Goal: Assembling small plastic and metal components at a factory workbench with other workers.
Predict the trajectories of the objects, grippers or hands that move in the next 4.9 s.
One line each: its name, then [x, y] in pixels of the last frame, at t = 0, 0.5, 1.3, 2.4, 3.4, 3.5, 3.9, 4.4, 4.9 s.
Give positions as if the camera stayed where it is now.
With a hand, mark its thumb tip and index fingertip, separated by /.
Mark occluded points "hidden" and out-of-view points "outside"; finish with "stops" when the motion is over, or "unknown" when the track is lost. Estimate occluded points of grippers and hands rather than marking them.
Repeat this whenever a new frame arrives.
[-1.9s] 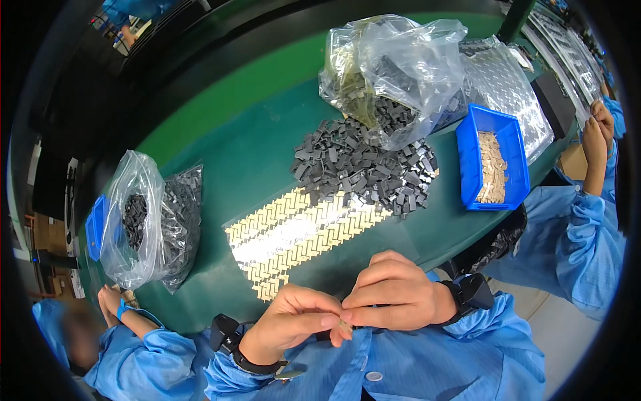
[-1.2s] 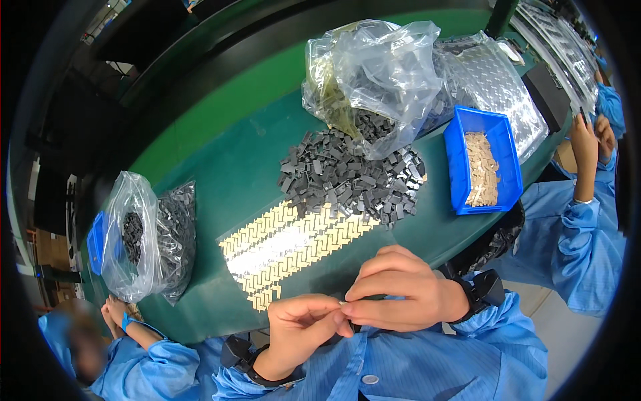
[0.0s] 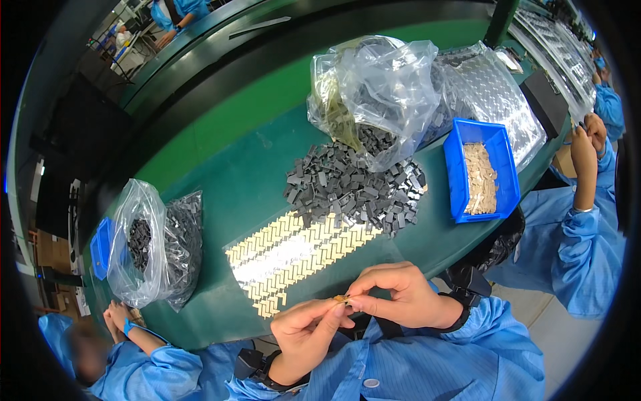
small black adhesive pad with tan backing: [342, 299] [342, 300] [311, 306] [372, 279] [366, 276] [358, 282] [352, 286] stops
left hand: [341, 312]/[343, 298] [340, 307]/[337, 294] [315, 309]/[310, 300] [342, 292]/[337, 272] [324, 295]/[339, 278] [328, 299]/[342, 279] [343, 301]/[344, 272] stops
right hand: [356, 302]/[349, 297] [351, 305]/[344, 300] [501, 180]/[502, 179] [376, 282]/[378, 276] [370, 281]/[373, 273] [364, 286]/[365, 280] [360, 289]/[363, 287] [355, 291]/[359, 287] [353, 290]/[359, 288]

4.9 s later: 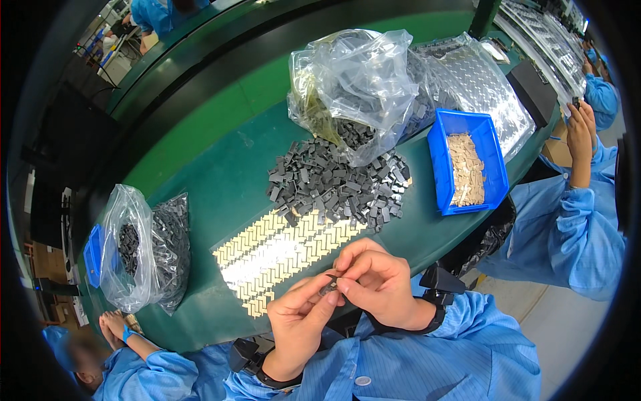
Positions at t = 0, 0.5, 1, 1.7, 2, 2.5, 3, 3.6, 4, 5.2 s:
small dark grey plastic piece: [329, 288] [328, 290] [331, 290] [329, 288] [329, 288] [329, 286] [329, 284] [330, 285] [328, 285] [328, 306]
left hand: [333, 298]/[328, 273] [333, 300]/[328, 275] [325, 297]/[329, 279] [322, 297]/[326, 280] [320, 295]/[326, 279] [320, 292]/[326, 276] [320, 290]/[325, 276] [322, 292]/[328, 277] [324, 295]/[324, 271] [326, 317]/[329, 290]
right hand: [339, 287]/[344, 284] [338, 289]/[344, 287] [337, 290]/[344, 289] [334, 290]/[342, 291] [334, 288]/[342, 290] [335, 286]/[342, 288] [334, 286]/[342, 287] [334, 288]/[342, 288] [336, 286]/[342, 286] [342, 309]/[341, 307]

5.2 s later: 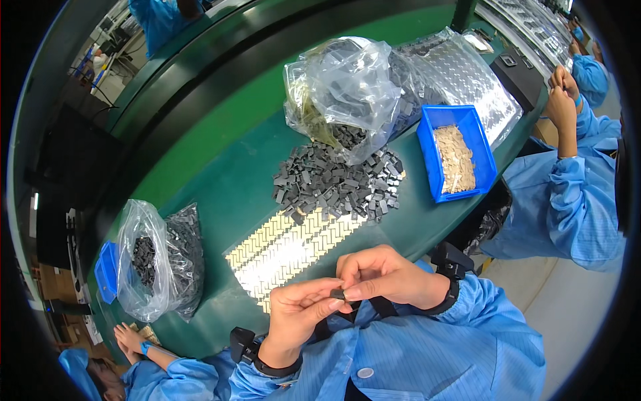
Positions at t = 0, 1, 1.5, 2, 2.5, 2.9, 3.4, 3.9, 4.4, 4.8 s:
small dark grey plastic piece: [338, 294] [337, 282] [173, 318] hidden hidden hidden hidden hidden hidden hidden
small black adhesive pad with tan backing: hidden hidden hidden hidden hidden hidden [307, 288] [320, 296] [326, 291] [329, 292]
left hand: [337, 304]/[337, 279] [319, 292]/[331, 279] [178, 333]/[162, 312] [245, 319]/[228, 296] [285, 309]/[274, 285] [284, 309]/[273, 285] [305, 318]/[296, 295] [318, 303]/[328, 295] [329, 302]/[333, 290] [329, 298]/[333, 289]
right hand: [350, 294]/[350, 293] [334, 292]/[345, 282] [347, 279]/[360, 273] [301, 308]/[302, 302] [297, 302]/[293, 294] [295, 298]/[292, 292] [323, 292]/[320, 287] [329, 307]/[327, 289] [338, 294]/[335, 287] [339, 295]/[333, 285]

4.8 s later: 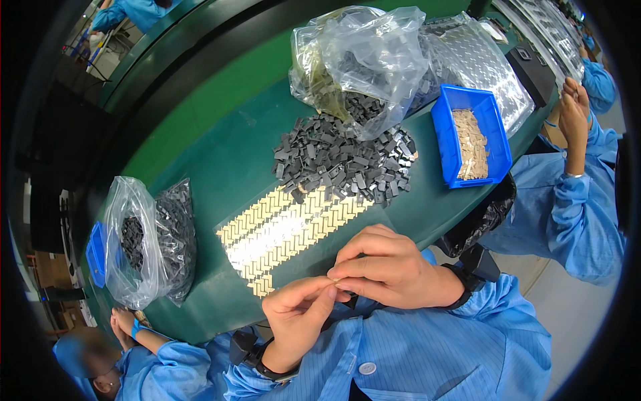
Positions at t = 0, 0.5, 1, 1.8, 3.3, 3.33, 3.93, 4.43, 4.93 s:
small black adhesive pad with tan backing: [334, 281] [344, 286] [334, 275] [334, 277] [359, 279] [358, 278] [355, 226] [364, 221] [358, 227]
small dark grey plastic piece: [297, 195] [297, 195] [297, 195] [297, 195] [297, 195] [297, 195] [281, 202] [292, 196] [282, 230]
left hand: [333, 287]/[337, 277] [339, 292]/[339, 287] [330, 286]/[336, 276] [330, 286]/[330, 272] [342, 297]/[356, 293] [342, 296]/[356, 293] [294, 212]/[276, 199] [292, 202]/[286, 193] [284, 236]/[280, 217]
right hand: [346, 284]/[339, 273] [353, 271]/[348, 270] [348, 278]/[342, 272] [342, 281]/[336, 277] [367, 277]/[367, 272] [368, 278]/[368, 273] [369, 229]/[371, 225] [376, 223]/[376, 218] [371, 230]/[370, 227]

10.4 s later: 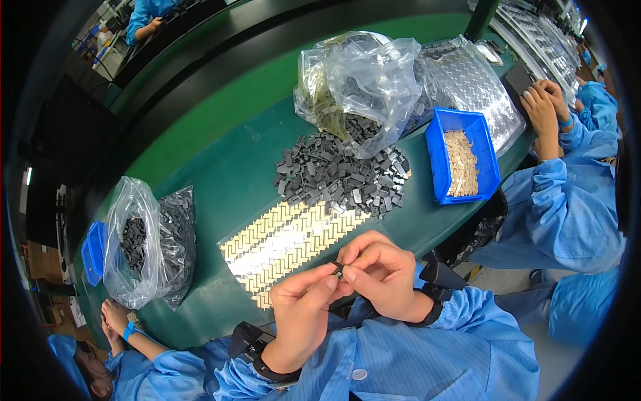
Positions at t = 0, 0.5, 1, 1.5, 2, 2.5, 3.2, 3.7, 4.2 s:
small dark grey plastic piece: [338, 273] [333, 273] [335, 288] [335, 289] [339, 284] [333, 287] hidden hidden hidden
left hand: [328, 282]/[332, 265] [329, 284]/[328, 264] [329, 296]/[329, 279] [334, 296]/[336, 269] [332, 293]/[337, 272] [315, 296]/[330, 280] [249, 308]/[239, 286] [274, 311]/[267, 292] [266, 307]/[256, 282]
right hand: [344, 272]/[351, 275] [343, 274]/[344, 272] [342, 296]/[340, 277] [341, 292]/[345, 288] [345, 278]/[342, 287] [333, 294]/[350, 275] [291, 309]/[293, 300] [281, 306]/[281, 298] [267, 306]/[265, 299]

